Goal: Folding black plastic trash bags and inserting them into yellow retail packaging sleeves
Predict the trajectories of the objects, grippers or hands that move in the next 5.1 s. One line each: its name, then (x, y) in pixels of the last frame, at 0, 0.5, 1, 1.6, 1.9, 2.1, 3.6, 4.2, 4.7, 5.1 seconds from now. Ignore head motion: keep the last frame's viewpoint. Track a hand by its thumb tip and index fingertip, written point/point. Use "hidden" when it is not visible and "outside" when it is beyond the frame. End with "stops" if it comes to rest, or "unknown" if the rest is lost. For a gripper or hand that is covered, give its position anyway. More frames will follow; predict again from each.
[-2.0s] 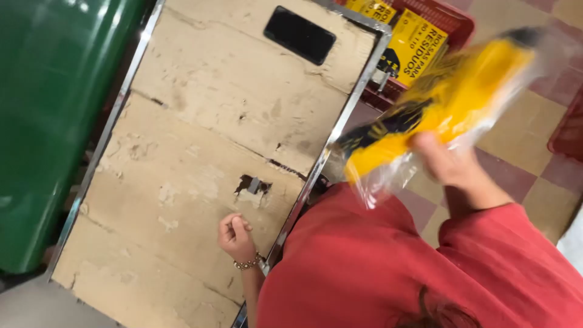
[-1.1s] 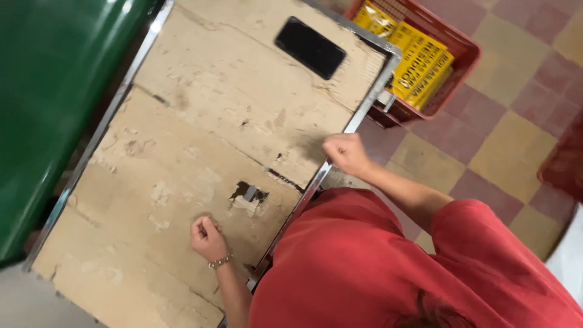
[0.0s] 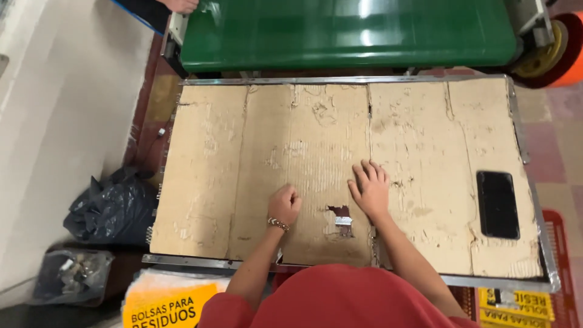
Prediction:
black plastic trash bags: hidden hidden (278, 9) (263, 92) (249, 195) (262, 202) (306, 169) (301, 169) (303, 177) (302, 159)
left hand: (297, 197)/(294, 199) (291, 128)/(290, 128) (267, 64)/(275, 69) (231, 169)/(230, 164) (159, 301)/(154, 291) (141, 218)/(139, 228) (214, 227)/(209, 232) (211, 230)/(205, 229) (211, 230)/(205, 227) (273, 218)/(259, 193)
right hand: (348, 181)/(353, 167) (350, 178)/(351, 166) (347, 179)/(351, 165) (358, 165)/(378, 140) (358, 231)/(359, 230) (379, 254)/(376, 254) (406, 230)/(409, 225) (397, 231)/(404, 230) (407, 233)/(411, 232) (338, 202)/(342, 176)

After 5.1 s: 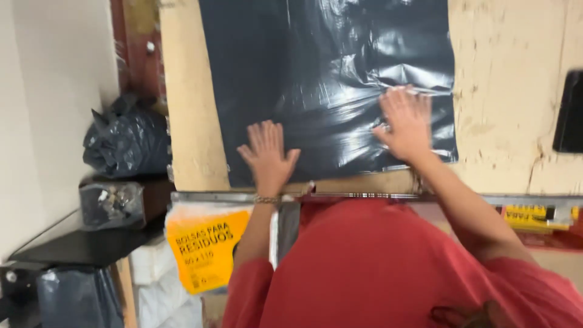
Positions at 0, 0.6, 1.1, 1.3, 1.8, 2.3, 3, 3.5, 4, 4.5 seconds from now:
black plastic trash bags: (332, 82) (328, 70) (329, 67) (334, 66) (338, 88) (344, 88) (346, 97) (351, 109) (348, 107) (350, 104)
left hand: (298, 153)/(280, 126) (302, 49)/(291, 13) outside outside (212, 32)/(204, 24) (244, 29)/(236, 6) (223, 128)/(224, 126) (329, 147)/(330, 125) (309, 104)/(297, 78) (277, 153)/(265, 124)
right hand: (374, 131)/(381, 99) (327, 36)/(329, 7) outside outside outside outside (474, 107)/(470, 114) (341, 148)/(346, 124) (352, 100)/(368, 71) (401, 82)/(428, 54)

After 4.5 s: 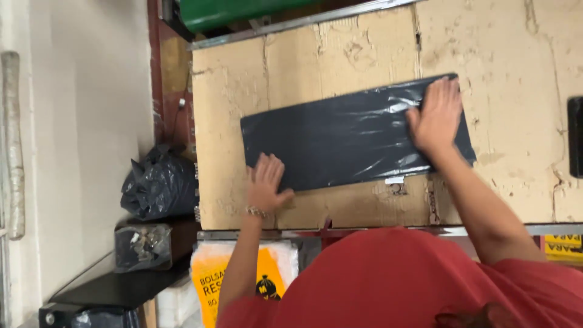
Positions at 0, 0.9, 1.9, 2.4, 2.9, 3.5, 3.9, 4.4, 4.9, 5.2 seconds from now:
black plastic trash bags: (355, 135) (391, 134) (361, 160) (348, 150) (345, 153) (345, 159) (391, 165) (422, 176) (411, 175) (415, 172)
yellow packaging sleeve: (232, 287) (232, 287) (232, 287) (227, 290) (230, 292) (205, 290) (230, 164) (289, 107) stops
left hand: (291, 184)/(279, 159) (334, 148)/(326, 153) (309, 199)/(304, 192) (275, 272)/(271, 274) (222, 299)/(222, 306) (143, 291)/(147, 290) (295, 139)/(291, 134) (342, 140)/(340, 130) (330, 137)/(328, 144) (337, 132)/(325, 130)
right hand: (401, 112)/(423, 85) (403, 185)/(406, 181) (392, 130)/(391, 120) (377, 145)/(379, 138) (377, 151)/(375, 141) (379, 158)/(377, 144) (433, 163)/(432, 148) (466, 183)/(467, 168) (453, 182)/(453, 170) (459, 174)/(459, 163)

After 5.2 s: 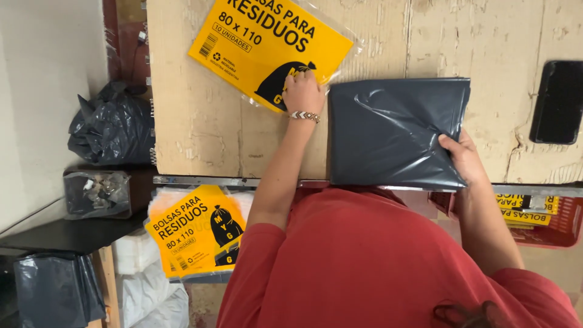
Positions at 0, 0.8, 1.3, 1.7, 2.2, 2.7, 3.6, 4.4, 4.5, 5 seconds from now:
black plastic trash bags: (397, 133) (369, 94) (323, 118) (341, 154) hidden hidden hidden hidden hidden hidden
yellow packaging sleeve: (271, 47) (267, 32) (260, 14) (313, 61) (366, 45) (375, 86) hidden hidden hidden hidden
left hand: (323, 84)/(310, 80) (285, 110)/(279, 102) (254, 107)/(251, 97) (294, 159)/(299, 143) (307, 128)/(313, 112) (363, 175)/(370, 168) (351, 128)/(354, 127) outside outside outside
right hand: (440, 138)/(441, 126) (395, 109)/(406, 101) (347, 54)/(351, 51) (381, 120)/(385, 123) (412, 114)/(406, 123) (371, 133)/(365, 140) unknown

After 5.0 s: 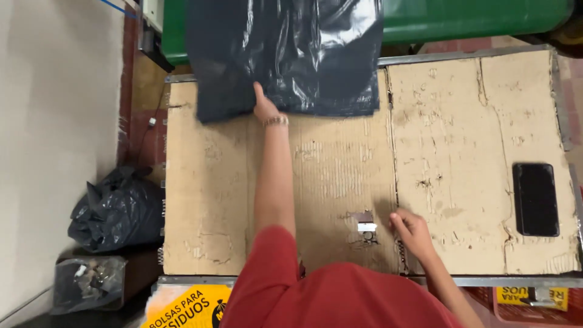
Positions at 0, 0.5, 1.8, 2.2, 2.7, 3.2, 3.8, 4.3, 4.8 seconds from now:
black plastic trash bags: (287, 55) (290, 169) (325, 158) (326, 162) (315, 149) (318, 148) (323, 167) (333, 166) (338, 156)
left hand: (255, 83)/(264, 94) (230, 295)/(209, 301) (228, 255)/(226, 265) (298, 236)/(276, 210) (266, 146)/(248, 127) (270, 114)/(264, 105) (195, 115)/(216, 117) (258, 119)/(253, 99) (216, 120)/(217, 118)
right hand: (393, 214)/(393, 230) (403, 165)/(409, 156) (435, 223)/(444, 207) (363, 225)/(363, 198) (334, 141)/(342, 118) (378, 57)/(402, 50) (401, 97)/(398, 95) (372, 94)/(374, 76) (434, 91)/(441, 87)

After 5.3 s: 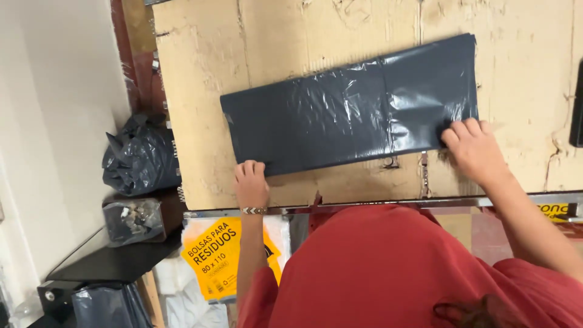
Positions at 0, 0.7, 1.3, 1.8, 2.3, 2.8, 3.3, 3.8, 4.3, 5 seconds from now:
black plastic trash bags: (353, 108) (356, 110) (356, 109) (380, 133) (396, 106) (413, 130) (333, 127) (333, 131) (370, 138) (411, 145)
yellow packaging sleeve: (220, 258) (220, 258) (220, 258) (220, 258) (220, 258) (220, 258) (220, 258) (230, 252) (161, 179) (260, 71)
left hand: (260, 177)/(263, 168) (321, 118)/(303, 93) (295, 171)/(291, 152) (339, 137)/(342, 145) (324, 114)/(320, 119) (391, 124)/(385, 117) (246, 239)/(250, 234) (242, 233)/(245, 231) (205, 163)/(204, 164) (315, 93)/(315, 92)
right hand: (445, 147)/(445, 139) (352, 109)/(367, 74) (365, 129)/(372, 96) (370, 187)/(367, 183) (414, 162)/(415, 162) (451, 108)/(482, 57) (358, 124)/(360, 118) (362, 129)/(357, 119) (409, 142)/(406, 127) (452, 156)/(454, 148)

